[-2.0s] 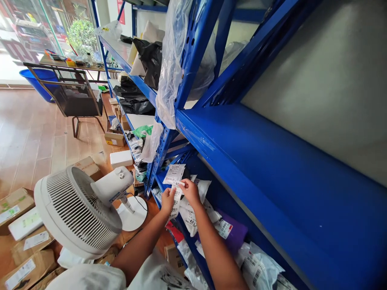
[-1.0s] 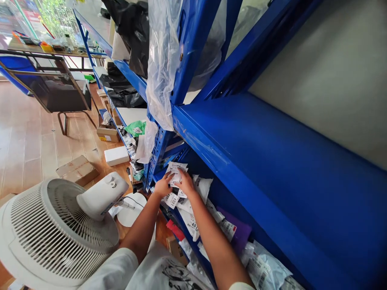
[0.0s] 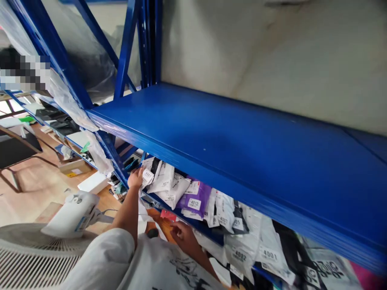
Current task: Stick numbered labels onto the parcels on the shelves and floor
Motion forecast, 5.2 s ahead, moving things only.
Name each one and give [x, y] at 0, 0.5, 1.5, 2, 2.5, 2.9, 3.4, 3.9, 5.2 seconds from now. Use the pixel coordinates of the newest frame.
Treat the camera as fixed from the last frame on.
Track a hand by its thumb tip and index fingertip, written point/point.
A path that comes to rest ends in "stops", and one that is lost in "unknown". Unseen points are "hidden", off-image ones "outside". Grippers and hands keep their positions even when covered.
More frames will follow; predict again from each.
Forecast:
long strip of numbered labels: [146, 179] outside outside outside [210, 276] [212, 278] [217, 262] [217, 261] [216, 253]
small pinkish-white parcel: hidden hidden hidden [212, 243] [226, 241] [212, 235] [209, 232] [208, 230] [207, 226]
left hand: [142, 168]/[142, 168] outside [218, 276]/[213, 253] [210, 243]/[211, 246] [222, 244]/[224, 243] [215, 240]/[215, 235] [216, 250]/[216, 240] [217, 247]/[215, 248] [219, 249]/[213, 249]
right hand: [171, 230]/[169, 225] outside/[212, 282] outside unknown

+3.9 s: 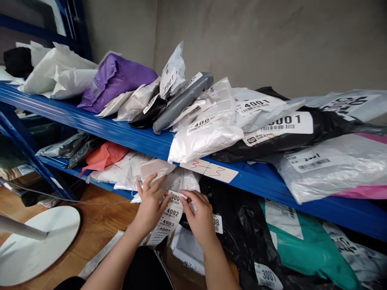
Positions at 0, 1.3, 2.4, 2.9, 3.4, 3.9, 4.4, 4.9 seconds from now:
long strip of numbered labels: [169, 216] [170, 205] [140, 245] [165, 214] [168, 222] [169, 238] [139, 229] [149, 227]
white label numbered 4002: [172, 213] hidden [149, 244] [170, 200] [176, 202] [176, 203] [174, 201] [174, 201]
white label numbered 4005: hidden hidden hidden hidden hidden [166, 254] [157, 228] [150, 208]
left hand: [170, 194]/[168, 199] [175, 198]/[166, 202] [143, 237]/[147, 226] [172, 202]/[167, 196] [173, 194]/[167, 203] [171, 210]/[160, 223] [145, 188]/[147, 186] [147, 181]/[148, 182]
right hand: [183, 197]/[180, 194] [184, 192]/[183, 193] [184, 197]/[173, 190] [177, 197]/[178, 198] [179, 196]/[178, 198] [182, 197]/[180, 200] [153, 182]/[148, 186] [152, 181]/[150, 180]

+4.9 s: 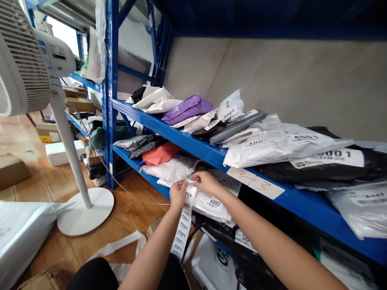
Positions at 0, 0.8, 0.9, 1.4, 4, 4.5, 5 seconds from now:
long strip of numbered labels: [184, 222] [186, 217] [187, 217] hidden [153, 185] [155, 190] [144, 205]
white label numbered 4005: [186, 206] [186, 203] [186, 201] hidden [159, 156] stops
white label numbered 4006: hidden [185, 212] [185, 212] hidden hidden hidden [150, 175]
right hand: [193, 184]/[191, 182] [192, 179]/[192, 179] [192, 178]/[192, 180] [192, 180]/[191, 180] [160, 153]/[159, 152] [160, 154]/[162, 153] [159, 161]/[165, 150]

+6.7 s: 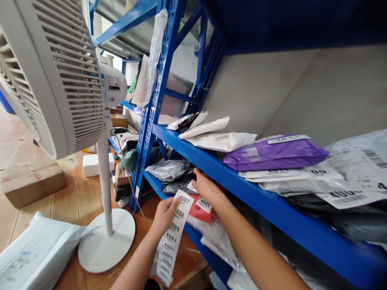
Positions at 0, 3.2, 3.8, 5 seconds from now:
long strip of numbered labels: [172, 235] [165, 225] [168, 211] [148, 217]
left hand: [180, 197]/[178, 210] [171, 195]/[166, 205] [178, 179]/[172, 184] [162, 190]/[155, 194]

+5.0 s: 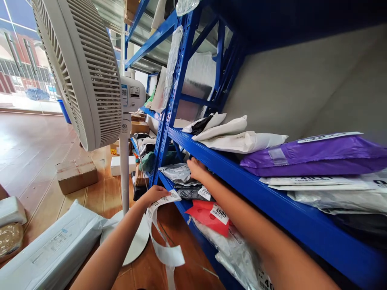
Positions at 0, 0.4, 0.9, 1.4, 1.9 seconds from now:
long strip of numbered labels: [158, 216] [169, 201] [177, 208] stops
left hand: [174, 191]/[167, 195] [175, 175]/[173, 177] [184, 179]/[179, 184] [184, 186]/[186, 183] [184, 189]/[183, 198]
right hand: [193, 179]/[186, 172] [194, 182]/[187, 183] [188, 179]/[190, 179] [191, 179]/[191, 179] [191, 173]/[190, 174]

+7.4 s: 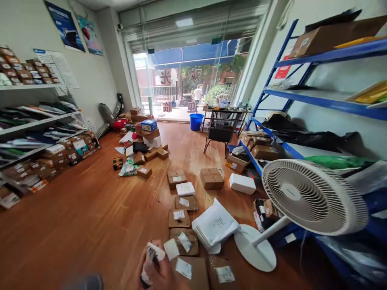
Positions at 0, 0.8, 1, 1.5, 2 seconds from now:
long strip of numbered labels: [152, 259] [140, 206] [149, 214] [189, 236] [192, 255]
left hand: [156, 275]/[151, 248] [124, 197]/[122, 197] [152, 192]/[158, 195] [199, 234]/[197, 237] [207, 262]/[203, 258]
right hand: [150, 261]/[151, 250] [165, 203]/[165, 211] [167, 211]/[165, 217] unknown

